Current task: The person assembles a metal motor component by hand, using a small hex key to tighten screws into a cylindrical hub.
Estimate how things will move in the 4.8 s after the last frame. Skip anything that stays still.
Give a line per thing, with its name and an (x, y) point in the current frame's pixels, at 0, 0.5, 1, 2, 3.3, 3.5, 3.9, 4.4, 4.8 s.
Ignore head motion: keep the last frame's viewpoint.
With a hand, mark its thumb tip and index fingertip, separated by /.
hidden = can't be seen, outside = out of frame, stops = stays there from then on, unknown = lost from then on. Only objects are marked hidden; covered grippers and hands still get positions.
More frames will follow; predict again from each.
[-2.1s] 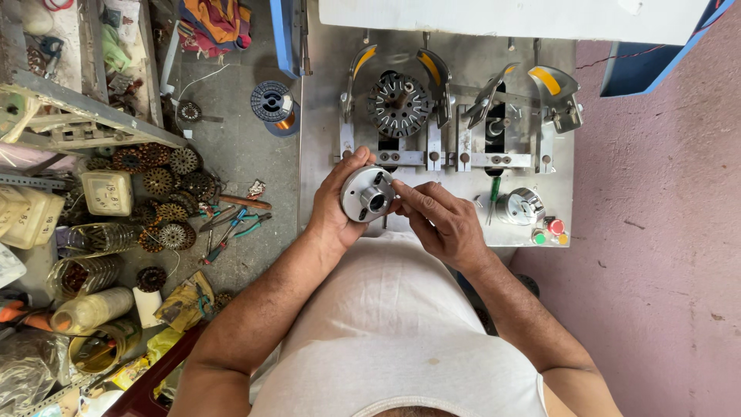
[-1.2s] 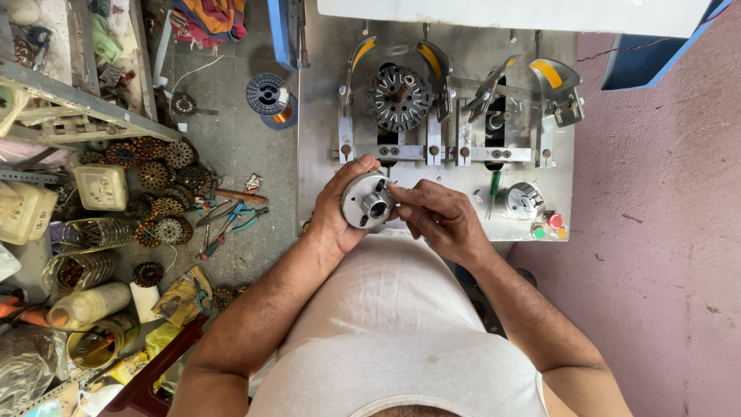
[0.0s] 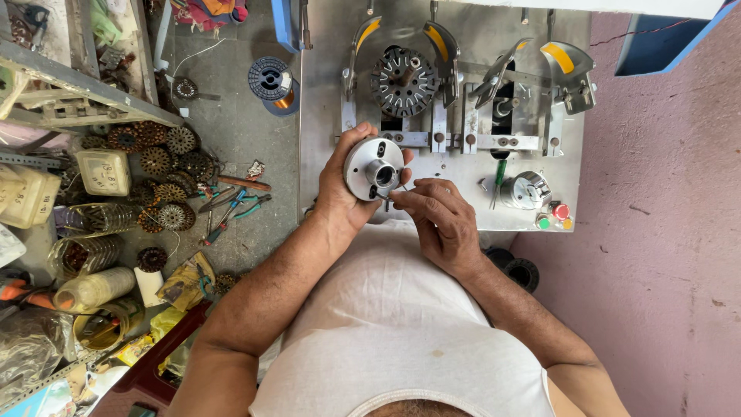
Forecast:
round flanged metal hub: (374, 169) (373, 161) (395, 199) (419, 194) (376, 166) (373, 166) (394, 174) (399, 172) (404, 171)
long dark hex key: (391, 196) (391, 189) hidden hidden (451, 192) (466, 175) hidden hidden hidden
left hand: (361, 125)/(373, 133) (354, 122)/(367, 130) (396, 160)/(400, 164) (458, 227)/(429, 129) (382, 159)/(389, 145) (368, 145)/(384, 145) (384, 150)/(407, 153) (392, 147)/(414, 152) (397, 144)/(415, 149)
right hand: (406, 204)/(396, 192) (401, 209)/(391, 186) (428, 228)/(393, 226) (428, 226)/(419, 197) (418, 201)/(426, 171) (445, 180)/(443, 148) (440, 198)/(434, 189) (447, 209)/(437, 194) (456, 201)/(443, 194)

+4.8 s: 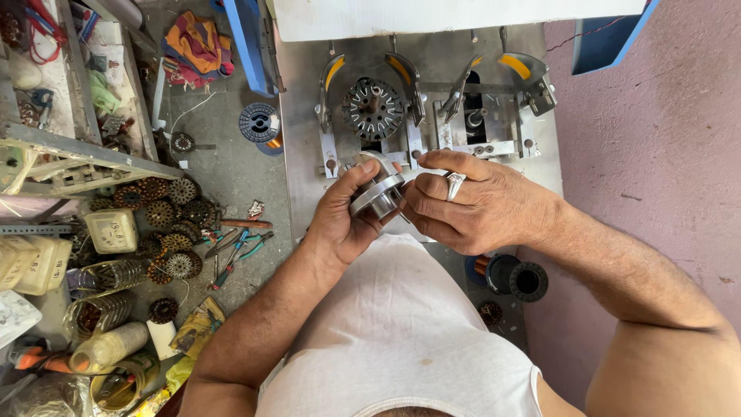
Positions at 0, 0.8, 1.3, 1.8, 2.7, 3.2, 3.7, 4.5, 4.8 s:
round flanged metal hub: (376, 189) (373, 164) (365, 159) (377, 161) (372, 148) (381, 148) (365, 152) (397, 217) (397, 216)
long dark hex key: hidden (417, 175) (402, 179) (388, 191) (389, 177) (390, 217) (419, 197) hidden hidden
left hand: (365, 165)/(385, 168) (360, 142)/(376, 140) (348, 130)/(360, 132) (357, 131)/(372, 133) (354, 124)/(367, 118) (382, 134)/(359, 131) (331, 116)/(361, 122) (388, 188)/(398, 152) (389, 189)/(402, 153)
right hand: (423, 210)/(409, 205) (405, 183)/(410, 168) (407, 192)/(410, 181) (392, 194)/(395, 186) (388, 184)/(391, 179) (401, 175)/(400, 188) (417, 201)/(424, 205) (392, 236)/(404, 203) (390, 232)/(404, 199)

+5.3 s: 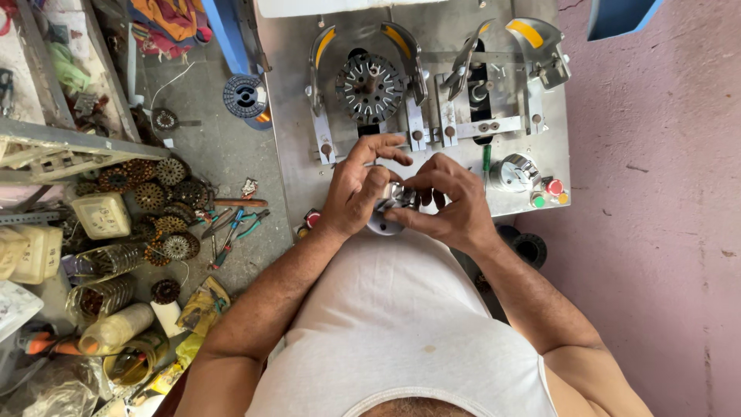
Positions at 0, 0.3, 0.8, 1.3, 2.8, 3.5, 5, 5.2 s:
round flanged metal hub: (391, 206) (367, 202) (351, 212) (356, 204) (352, 185) (352, 185) (363, 174) (364, 173)
left hand: (379, 177)/(400, 135) (346, 171)/(359, 128) (321, 205)/(334, 198) (339, 211)/(339, 201) (339, 166)/(335, 155) (328, 175)/(331, 175) (367, 197)/(371, 150) (366, 196)/(371, 149)
right hand: (389, 216)/(402, 184) (376, 216)/(372, 176) (369, 219)/(359, 199) (376, 211)/(360, 196) (391, 191)/(384, 177) (395, 202)/(394, 189) (376, 187)/(376, 180) (378, 184)/(377, 178)

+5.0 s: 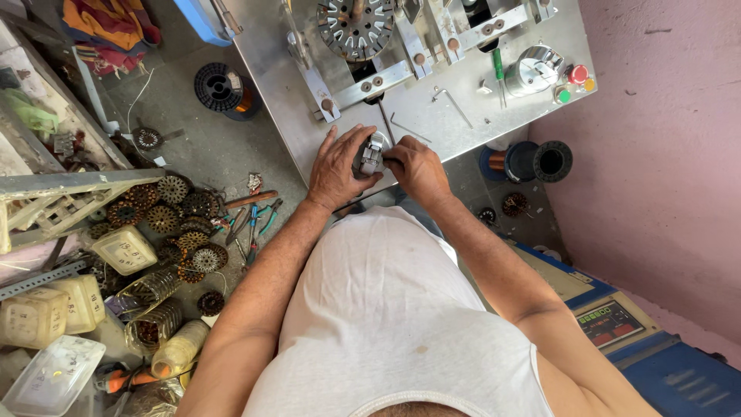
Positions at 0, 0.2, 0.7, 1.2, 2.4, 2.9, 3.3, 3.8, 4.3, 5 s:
small silver hex key: (457, 108) (457, 108) (457, 108) (454, 96) (396, 150) (397, 156) (395, 152) (396, 150) (397, 154) (404, 152)
right hand: (388, 163)/(386, 156) (390, 160)/(387, 154) (382, 155)/(393, 153) (460, 104)/(464, 91) (395, 153)/(399, 145) (382, 152)/(388, 148) (383, 153)/(390, 149) (384, 153)/(392, 146) (387, 154)/(393, 149) (393, 148)/(400, 144)

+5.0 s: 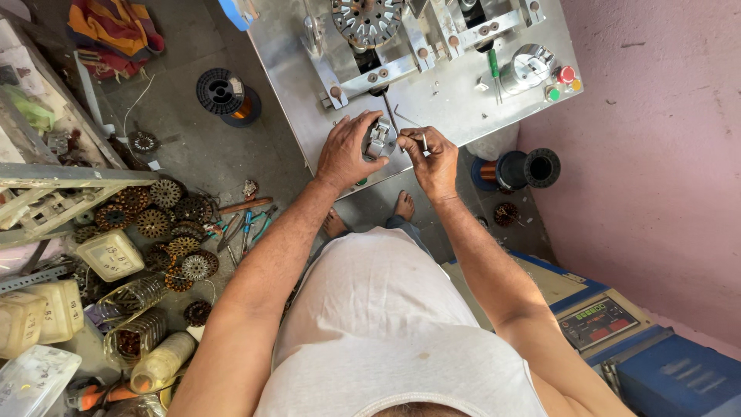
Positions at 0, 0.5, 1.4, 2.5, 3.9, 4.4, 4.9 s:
round flanged metal hub: (379, 139) (378, 140) (376, 139) (375, 139) (383, 139) (378, 145) (385, 161)
small silver hex key: (411, 140) (411, 137) (399, 141) (402, 145) (412, 139) (451, 97) (435, 111)
left hand: (387, 163)/(379, 111) (387, 165)/(379, 111) (385, 163)/(377, 111) (388, 166)/(372, 109) (390, 166)/(373, 109) (391, 164)/(365, 119) (375, 176)/(380, 136)
right hand: (398, 140)/(404, 136) (403, 139)/(406, 136) (389, 143)/(392, 140) (391, 144)/(401, 138) (403, 141)/(412, 138) (445, 102)/(450, 86) (433, 116)/(422, 107)

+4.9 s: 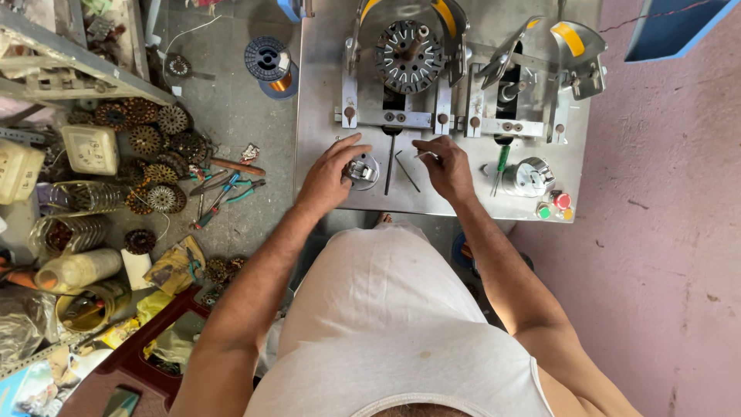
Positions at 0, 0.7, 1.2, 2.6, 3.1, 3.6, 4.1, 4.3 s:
small silver hex key: (425, 154) (374, 146) (392, 135) (374, 153) (381, 160) (379, 158) (381, 161) (379, 153)
left hand: (346, 180)/(368, 147) (376, 185)/(355, 147) stops
right hand: (421, 158)/(416, 144) (372, 164)/(375, 153) (384, 147)/(384, 141) (372, 164)/(376, 155) (369, 165)/(377, 157) (371, 167)/(372, 158) (371, 166)/(376, 159) (371, 166)/(371, 156)

